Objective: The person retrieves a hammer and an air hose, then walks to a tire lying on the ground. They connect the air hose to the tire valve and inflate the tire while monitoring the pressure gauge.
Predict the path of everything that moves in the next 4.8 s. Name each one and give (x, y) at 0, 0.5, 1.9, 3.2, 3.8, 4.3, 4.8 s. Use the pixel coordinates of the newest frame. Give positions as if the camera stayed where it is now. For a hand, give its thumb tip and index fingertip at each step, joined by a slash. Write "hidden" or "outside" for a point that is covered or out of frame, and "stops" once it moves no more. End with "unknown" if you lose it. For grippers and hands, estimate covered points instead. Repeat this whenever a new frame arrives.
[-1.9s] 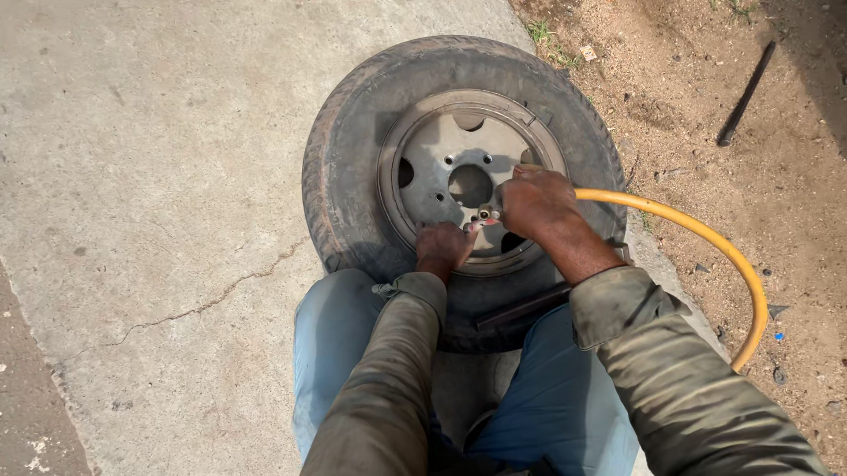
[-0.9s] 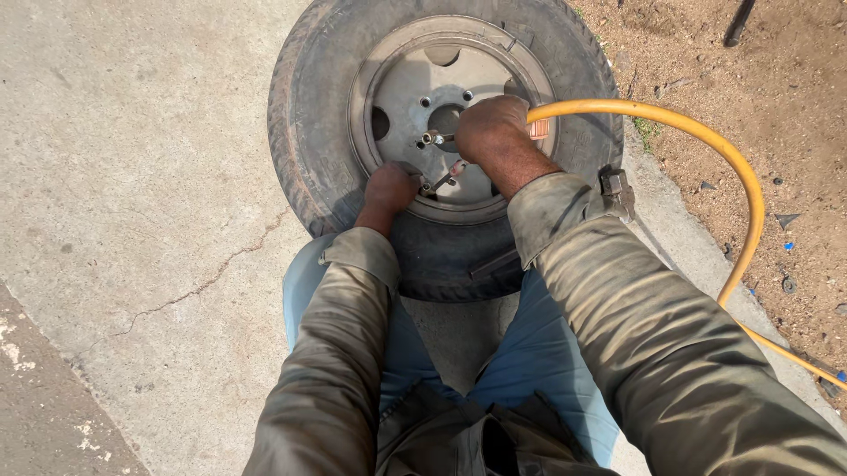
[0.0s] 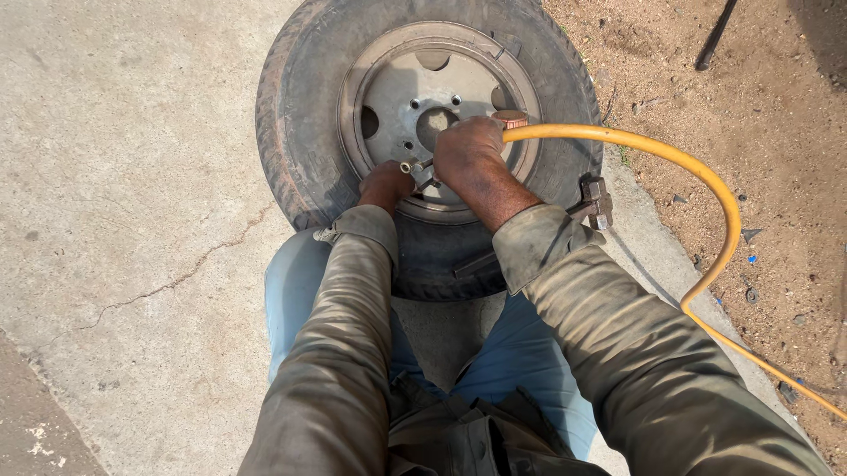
yellow air hose: (692, 164) (687, 150) (687, 149) (690, 109) (681, 125) (683, 132) (683, 134)
left hand: (406, 181)/(399, 177) (407, 186)/(401, 185) (405, 186)/(403, 184) (412, 190)/(405, 197) (412, 187)/(404, 197) (408, 190)/(403, 192) (407, 189)/(405, 187)
right hand: (449, 166)/(459, 157) (437, 178)/(469, 155) (460, 165)/(474, 151) (466, 155)/(474, 146) (465, 159)/(477, 148) (454, 164)/(471, 148) (444, 172)/(472, 150)

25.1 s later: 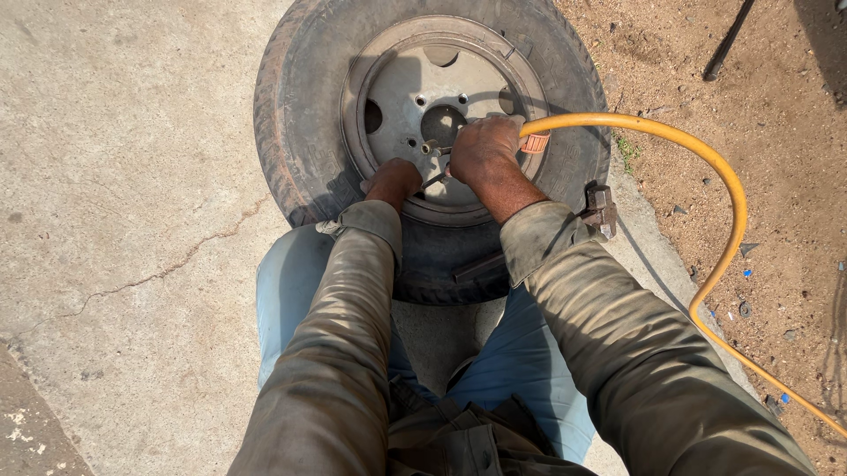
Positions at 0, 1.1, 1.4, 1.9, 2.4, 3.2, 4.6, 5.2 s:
yellow air hose: (705, 151) (706, 150) (706, 152) (707, 152) (707, 150) (631, 217) (586, 168) (584, 165)
orange tire pressure gauge with metal stem: (528, 144) (527, 143) (527, 144) (528, 143) (530, 142) (462, 83) (414, 122) (397, 116)
left hand: (410, 180)/(406, 180) (410, 180)/(405, 182) (410, 183)/(405, 184) (411, 182)/(407, 181) (413, 177)/(407, 173) (379, 125)/(377, 121) (425, 136)/(421, 129) (409, 131)/(404, 128)
right hand: (454, 175)/(484, 157) (458, 171)/(483, 158) (458, 170)/(485, 157) (453, 173)/(483, 158) (463, 170)/(490, 157) (468, 145)/(442, 94) (431, 167)/(438, 169) (421, 169)/(422, 161)

